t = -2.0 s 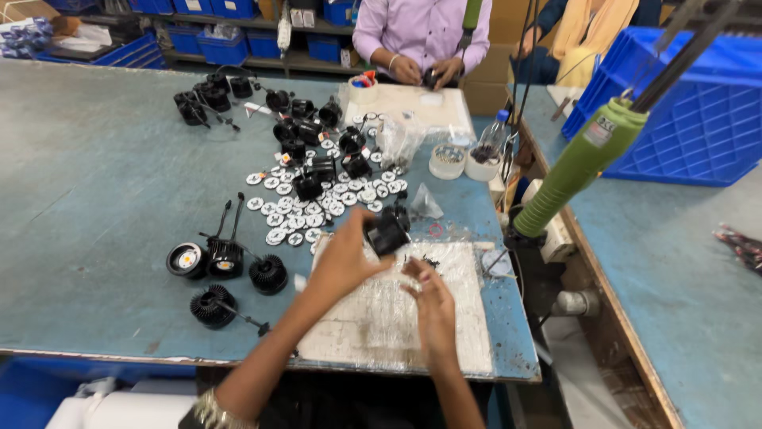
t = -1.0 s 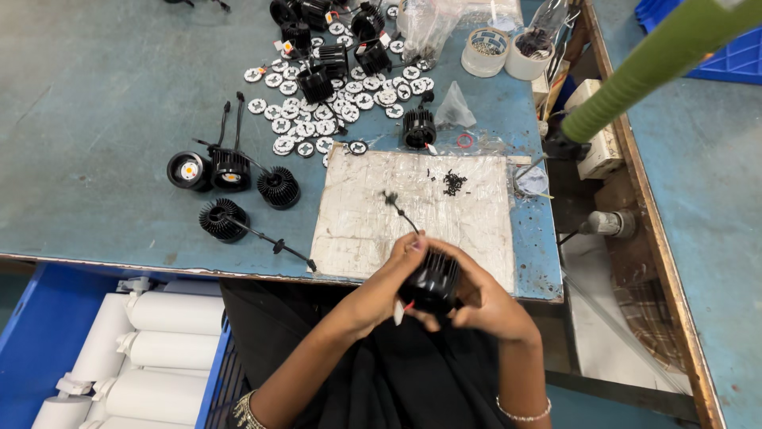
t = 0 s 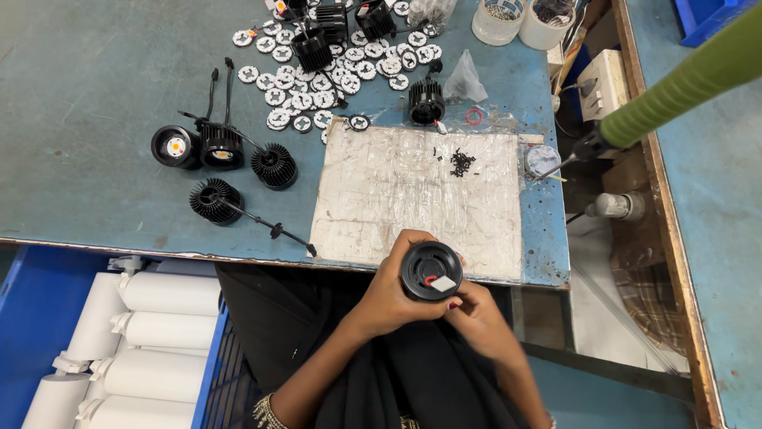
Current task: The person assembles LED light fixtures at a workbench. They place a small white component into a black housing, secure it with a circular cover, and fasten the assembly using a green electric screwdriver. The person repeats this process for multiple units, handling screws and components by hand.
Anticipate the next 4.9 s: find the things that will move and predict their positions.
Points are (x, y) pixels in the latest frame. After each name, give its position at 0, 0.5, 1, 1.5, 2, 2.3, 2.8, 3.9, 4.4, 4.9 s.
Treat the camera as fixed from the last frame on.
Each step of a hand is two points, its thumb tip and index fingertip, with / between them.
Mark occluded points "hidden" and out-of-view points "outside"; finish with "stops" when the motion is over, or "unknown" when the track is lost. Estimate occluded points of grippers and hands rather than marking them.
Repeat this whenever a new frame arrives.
black finned lamp housing with cable: (431, 273) (427, 274) (448, 274) (436, 250) (435, 249) (438, 249) (434, 249) (433, 249) (430, 253) (440, 263)
small white square LED chip: (443, 284) (431, 277) (458, 286) (445, 260) (442, 247) (445, 247) (441, 251) (439, 245) (435, 252) (442, 262)
left hand: (454, 307)/(438, 250) (454, 312)/(440, 255) (464, 314)/(453, 250) (444, 281)/(442, 222) (429, 248)/(440, 227) (436, 253)/(445, 233) (434, 255)/(436, 241) (434, 253)/(431, 245) (441, 264)/(429, 246) (459, 292)/(444, 255)
right hand: (440, 300)/(429, 285) (446, 318)/(440, 315) (455, 297)/(458, 273) (452, 266)/(451, 253) (453, 240)/(465, 229) (455, 239)/(471, 230) (453, 257)/(447, 244) (446, 245)/(444, 240) (452, 268)/(453, 249) (453, 287)/(449, 270)

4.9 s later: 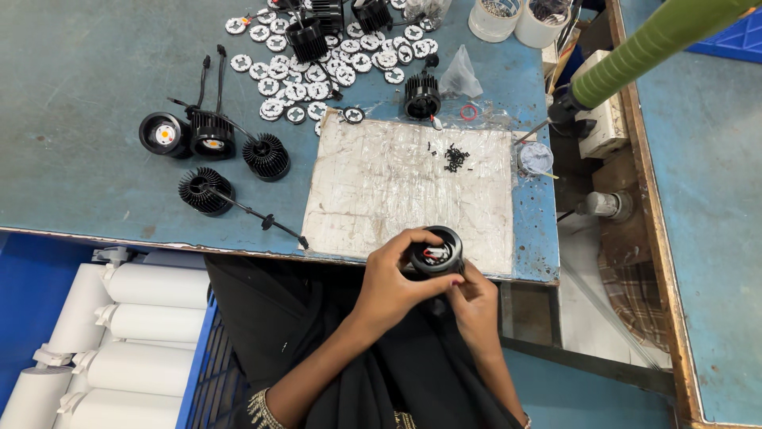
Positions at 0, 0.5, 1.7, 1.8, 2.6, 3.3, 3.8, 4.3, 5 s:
black finned lamp housing with cable: (435, 254) (440, 264) (423, 247) (421, 247) (422, 222) stops
small white square LED chip: (437, 253) (440, 262) (430, 240) (431, 238) (432, 223) stops
thin paste applicator stick: (547, 174) (547, 174) (547, 174) (547, 174) (547, 174) (543, 166) (547, 148) (544, 150) (556, 162)
left hand: (454, 282)/(439, 245) (462, 297)/(446, 254) (423, 245)/(424, 238) (421, 245)/(425, 236) (424, 229)/(427, 224) stops
right hand: (447, 279)/(443, 261) (454, 293)/(449, 276) (441, 242)/(436, 233) (437, 250)/(434, 234) (417, 249)/(433, 197) (549, 173)/(552, 166) (561, 150)/(563, 146) (556, 156)/(556, 153) (572, 164)/(568, 160)

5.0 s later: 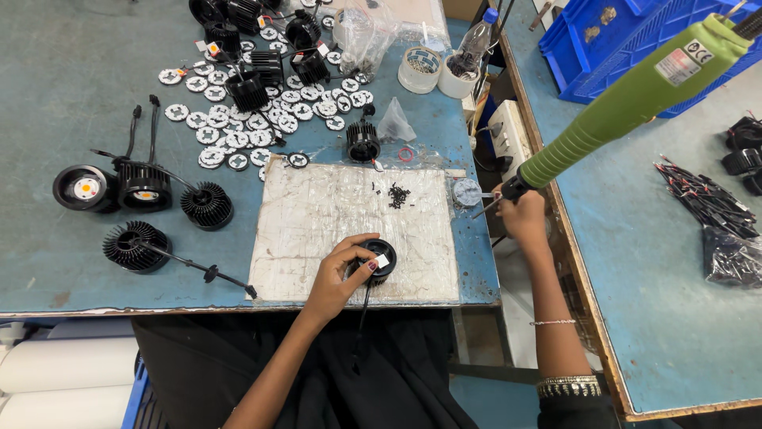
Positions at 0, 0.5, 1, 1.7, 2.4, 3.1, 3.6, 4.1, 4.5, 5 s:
thin paste applicator stick: (487, 195) (485, 203) (491, 201) (467, 243) (395, 273) (394, 276) (395, 267) (400, 271) (397, 270) (401, 264)
right hand: (500, 196)/(497, 193) (498, 201)/(494, 200) (505, 198)/(503, 197) (485, 249)/(479, 243) (411, 286)/(409, 277) (421, 288)/(411, 279) (420, 275)/(416, 267) (429, 272)/(423, 268) (425, 274)/(418, 268) (429, 266)/(423, 262)

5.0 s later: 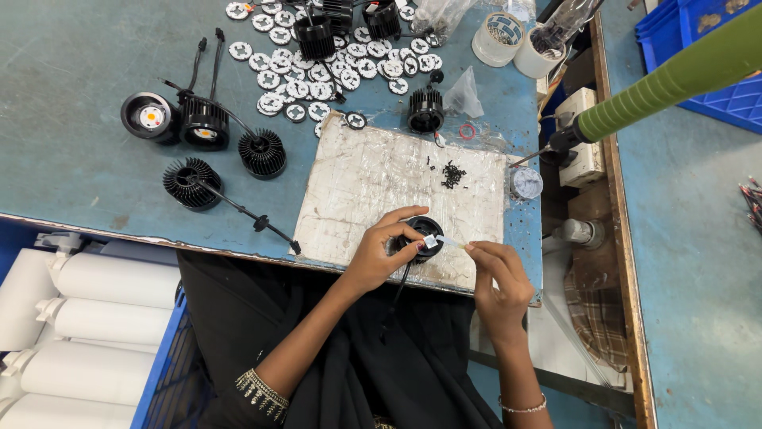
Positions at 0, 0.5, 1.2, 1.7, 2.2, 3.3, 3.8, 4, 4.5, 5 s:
thin paste applicator stick: (452, 243) (446, 248) (448, 252) (449, 250) (450, 243) (538, 197) stops
left hand: (418, 248)/(421, 243) (417, 249)/(421, 244) (417, 248)/(421, 243) (418, 248)/(420, 244) (418, 248)/(422, 242) (418, 246)/(422, 241) (420, 250)/(426, 242) (419, 249)/(424, 240) (434, 266)/(422, 231) (435, 259)/(426, 227)
right hand: (476, 251)/(472, 247) (471, 259)/(463, 252) (470, 264)/(465, 260) (466, 256)/(464, 250) (468, 256)/(465, 248) (550, 204)/(552, 198) (453, 262)/(450, 247) (443, 254)/(441, 240) (440, 240)/(441, 239) (437, 240)/(443, 238)

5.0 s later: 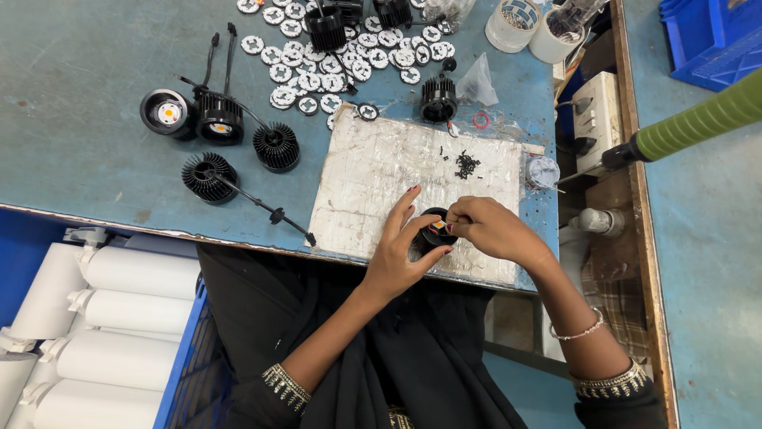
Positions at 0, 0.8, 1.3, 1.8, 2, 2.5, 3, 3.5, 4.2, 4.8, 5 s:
black finned lamp housing with cable: (436, 230) (436, 231) (434, 230) (453, 264) (464, 287) (470, 303) (453, 273) (431, 261) (432, 265) stops
small white square LED chip: (438, 225) (438, 227) (436, 225) (453, 258) (463, 281) (470, 296) (453, 268) (430, 260) stops
left hand: (449, 250)/(438, 218) (449, 250)/(435, 218) (447, 255)/(435, 224) (467, 302)/(451, 259) (474, 327)/(461, 279) (479, 345)/(468, 295) (459, 308)/(450, 269) (438, 286)/(428, 257) (433, 289)/(429, 260) stops
right hand: (450, 231)/(456, 229) (450, 229)/(454, 227) (456, 225)/(460, 222) (454, 291)/(454, 267) (469, 317)/(467, 283) (461, 308)/(467, 287) (453, 291)/(454, 270) (452, 280)/(446, 258) (451, 303)/(440, 263) (455, 289)/(440, 260) (453, 290)/(435, 260)

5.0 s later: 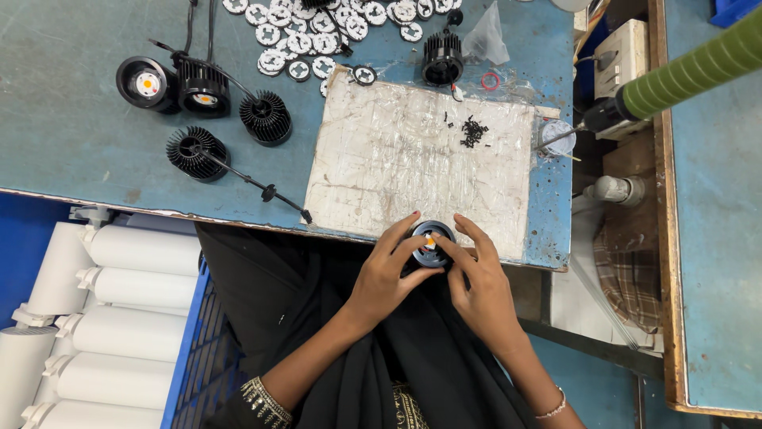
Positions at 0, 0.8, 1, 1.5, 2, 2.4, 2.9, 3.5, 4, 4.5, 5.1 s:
left hand: (436, 271)/(427, 238) (439, 285)/(422, 236) (438, 283)/(424, 236) (425, 275)/(425, 240) (426, 275)/(424, 247) (424, 275)/(424, 246) (418, 263)/(421, 238) (421, 274)/(422, 237) stops
right hand: (456, 267)/(436, 235) (451, 278)/(440, 240) (450, 277)/(441, 240) (448, 276)/(441, 243) (448, 275)/(441, 242) (448, 274)/(441, 242) (448, 275)/(439, 241) (446, 274)/(439, 243) (445, 273)/(438, 243) (459, 273)/(446, 249) (461, 279)/(439, 252)

